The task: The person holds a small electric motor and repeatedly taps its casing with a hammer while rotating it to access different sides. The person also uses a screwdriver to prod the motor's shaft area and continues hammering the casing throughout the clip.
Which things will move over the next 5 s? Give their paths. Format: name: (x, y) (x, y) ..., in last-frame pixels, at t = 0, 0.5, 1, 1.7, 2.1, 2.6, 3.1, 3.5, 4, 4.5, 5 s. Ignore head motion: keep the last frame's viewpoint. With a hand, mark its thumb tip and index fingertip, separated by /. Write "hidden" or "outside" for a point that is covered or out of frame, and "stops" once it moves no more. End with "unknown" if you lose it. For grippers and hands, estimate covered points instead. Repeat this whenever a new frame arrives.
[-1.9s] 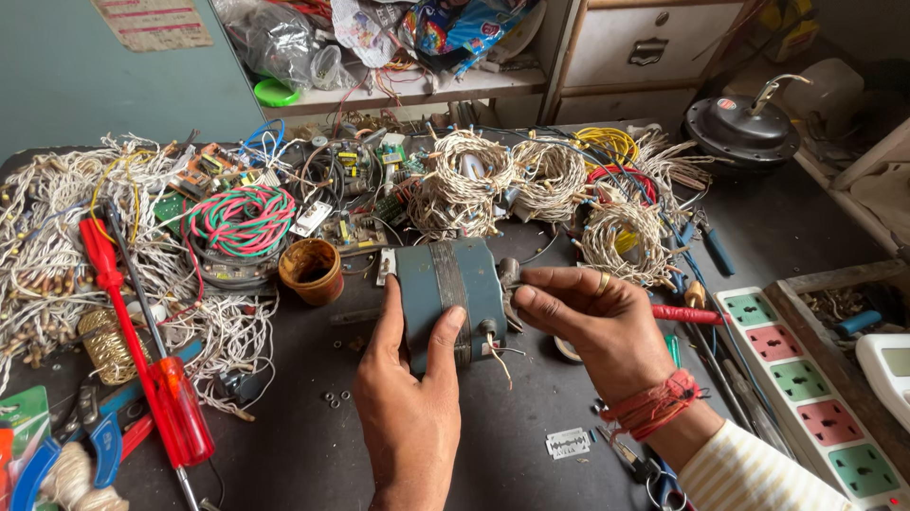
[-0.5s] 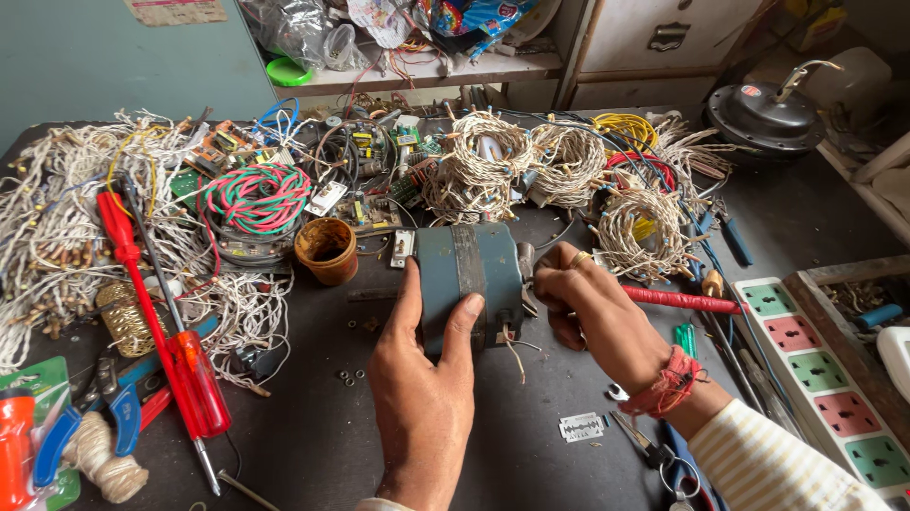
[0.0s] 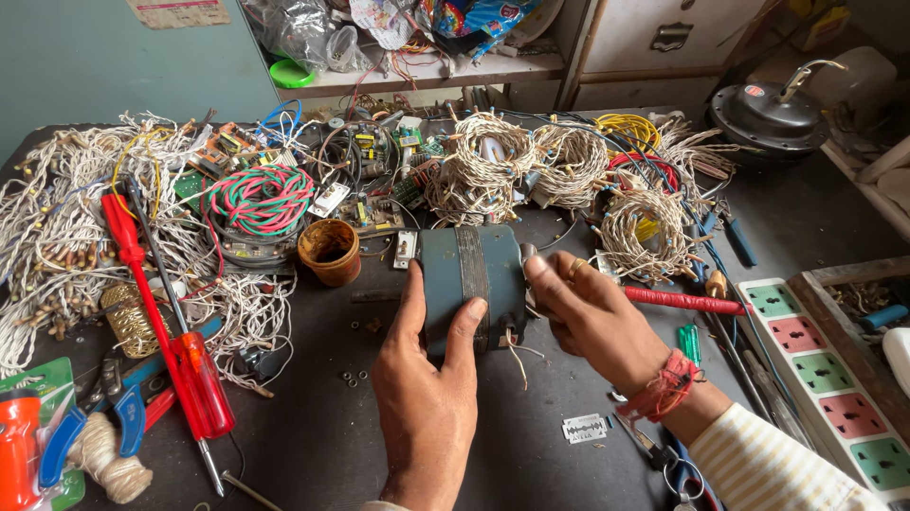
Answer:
right hand: (547, 270)/(553, 307) (594, 245)/(559, 303) (542, 267)/(539, 308) (559, 269)/(548, 300) (572, 239)/(572, 309) (557, 247)/(571, 312) (566, 262)/(556, 310) (548, 259)/(563, 325) (555, 254)/(559, 327) (554, 276)/(548, 297) (553, 282)/(554, 308)

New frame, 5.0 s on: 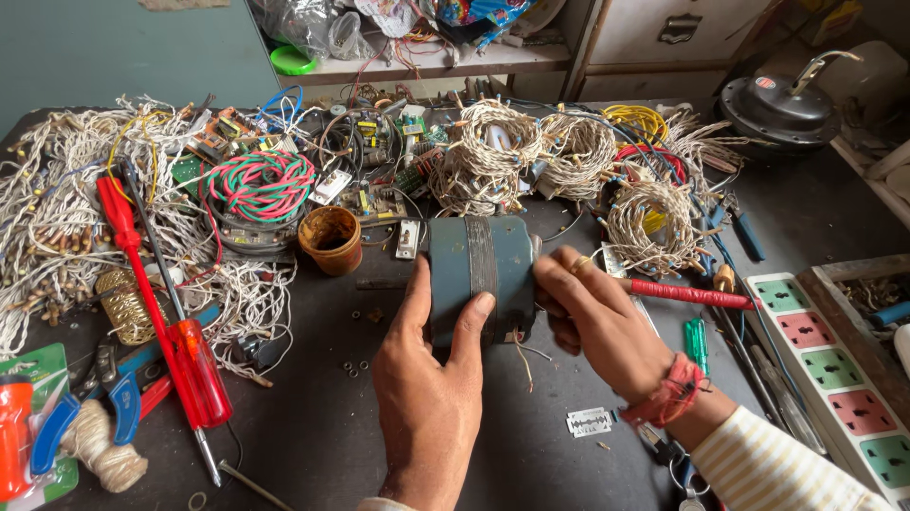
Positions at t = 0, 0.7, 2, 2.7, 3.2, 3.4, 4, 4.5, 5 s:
blue-grey electric motor: (479, 275) (481, 277) (486, 272) (483, 275) (484, 283) (491, 300) (489, 329) (505, 324) (496, 318)
long thin metal bolt: hidden hidden hidden hidden (710, 187) (644, 184) (552, 221) (505, 288) (427, 256)
left hand: (484, 299)/(425, 265) (484, 300)/(427, 264) (490, 298)/(428, 263) (492, 298)/(421, 263) (491, 315)/(425, 281) (505, 353)/(422, 275) (504, 333)/(412, 226) (494, 326)/(471, 282) (428, 288)/(408, 292)
right hand: (559, 275)/(560, 302) (550, 262)/(558, 297) (557, 266)/(543, 295) (644, 334)/(656, 315) (739, 189)/(725, 190) (692, 169)/(685, 171) (604, 215)/(596, 212) (540, 262)/(535, 266) (516, 424)/(539, 218)

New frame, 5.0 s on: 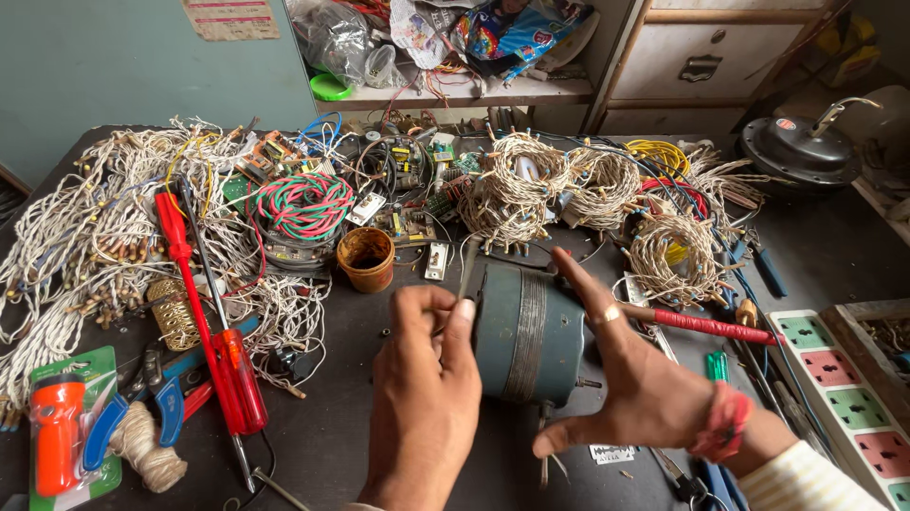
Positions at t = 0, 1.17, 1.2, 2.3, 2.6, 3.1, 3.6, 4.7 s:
blue-grey electric motor: (529, 338) (521, 323) (521, 323) (520, 312) (523, 311) (523, 306) (530, 314) (539, 338)
long thin metal bolt: (465, 277) (415, 263) (413, 263) (416, 263) (415, 264) (414, 261) (399, 257) (403, 299)
left hand: (466, 307)/(446, 310) (428, 296)/(424, 293) (426, 297)/(421, 293) (436, 295)/(437, 298) (433, 298)/(432, 296) (435, 293)/(434, 298) (406, 286)/(422, 282) (413, 292)/(418, 282)
right hand: (544, 442)/(571, 246) (516, 402)/(559, 247) (517, 402)/(560, 249) (570, 310)/(573, 286) (592, 305)/(588, 276) (573, 304)/(574, 279) (548, 362)/(587, 256) (572, 405)/(572, 303)

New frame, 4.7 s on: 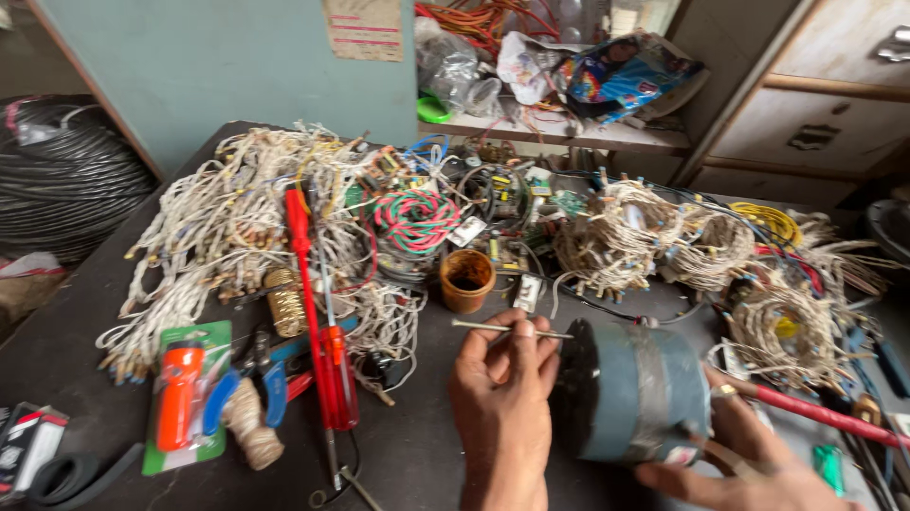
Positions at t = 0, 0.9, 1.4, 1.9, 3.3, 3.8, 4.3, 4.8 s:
blue-grey electric motor: (631, 393) (603, 407) (606, 407) (596, 411) (615, 423) (615, 426) stops
long thin metal bolt: (509, 329) (491, 334) (490, 322) (497, 324) (521, 363) stops
left hand: (523, 325)/(524, 315) (508, 328)/(505, 321) (507, 322)/(510, 319) (534, 330)/(529, 328) (530, 357)/(493, 326) (533, 354)/(490, 323) stops
right hand: (662, 472)/(669, 364) (631, 498)/(685, 350) (607, 498)/(660, 348) (594, 494)/(654, 352) (639, 332)/(641, 363) (673, 319)/(649, 327) (675, 342)/(659, 333) (667, 325)/(659, 327)

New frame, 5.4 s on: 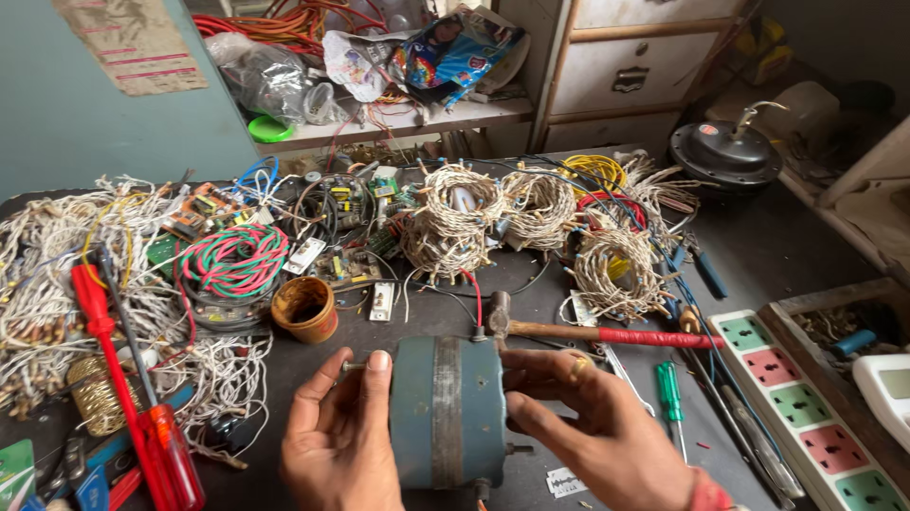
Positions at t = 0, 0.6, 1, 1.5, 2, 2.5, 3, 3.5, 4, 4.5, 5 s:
blue-grey electric motor: (448, 412) (445, 407) (452, 405) (449, 407) (441, 389) (443, 385) (443, 383) (441, 400) (442, 403) (436, 398) (463, 382)
long thin metal bolt: (361, 366) (385, 354) hidden hidden hidden hidden hidden hidden hidden hidden hidden
left hand: (381, 365)/(352, 354) (383, 370)/(380, 341) (429, 372)/(385, 341) (413, 356)/(396, 342) (500, 406)/(379, 339) (496, 411)/(385, 346) (492, 416)/(388, 340) (344, 367)/(355, 364) (334, 365)/(329, 368) (436, 372)/(378, 336) (460, 364)/(402, 333)
right hand: (522, 402)/(500, 358) (515, 384)/(502, 340) (520, 366)/(505, 353) (522, 359)/(514, 369) (509, 356)/(505, 356) (522, 365)/(503, 351) (507, 370)/(503, 344) (515, 365)/(502, 353) (516, 362)/(501, 358) (515, 357)/(503, 351) (445, 347)/(420, 318)

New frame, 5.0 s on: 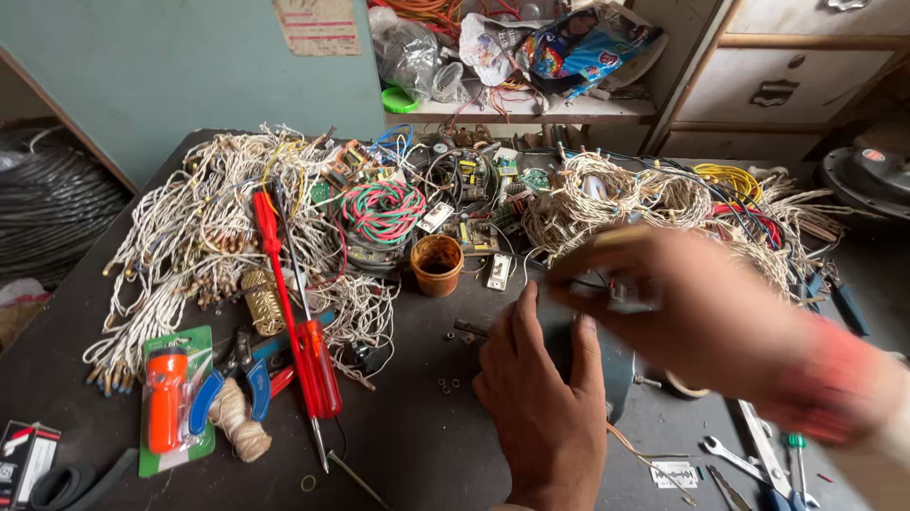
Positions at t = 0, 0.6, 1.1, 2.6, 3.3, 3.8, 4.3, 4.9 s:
blue-grey electric motor: (586, 355) (581, 325) (554, 375) (573, 349) (572, 343) (570, 332) (569, 343) (568, 357)
small metal washer: (455, 383) hidden hidden (628, 317) hidden hidden hidden hidden
left hand: (585, 337)/(530, 299) (597, 328)/(546, 299) (568, 336)/(522, 301) (576, 317)/(517, 284) (575, 314)/(519, 282) (577, 318)/(521, 285) (577, 332)/(520, 300) (570, 326)/(514, 292)
right hand: (585, 315)/(560, 286) (456, 392)/(454, 368) (477, 306)/(461, 255) (643, 337)/(628, 313) (625, 331)/(609, 300) (420, 386)/(425, 375) (413, 333)/(388, 305) (657, 341)/(642, 323)

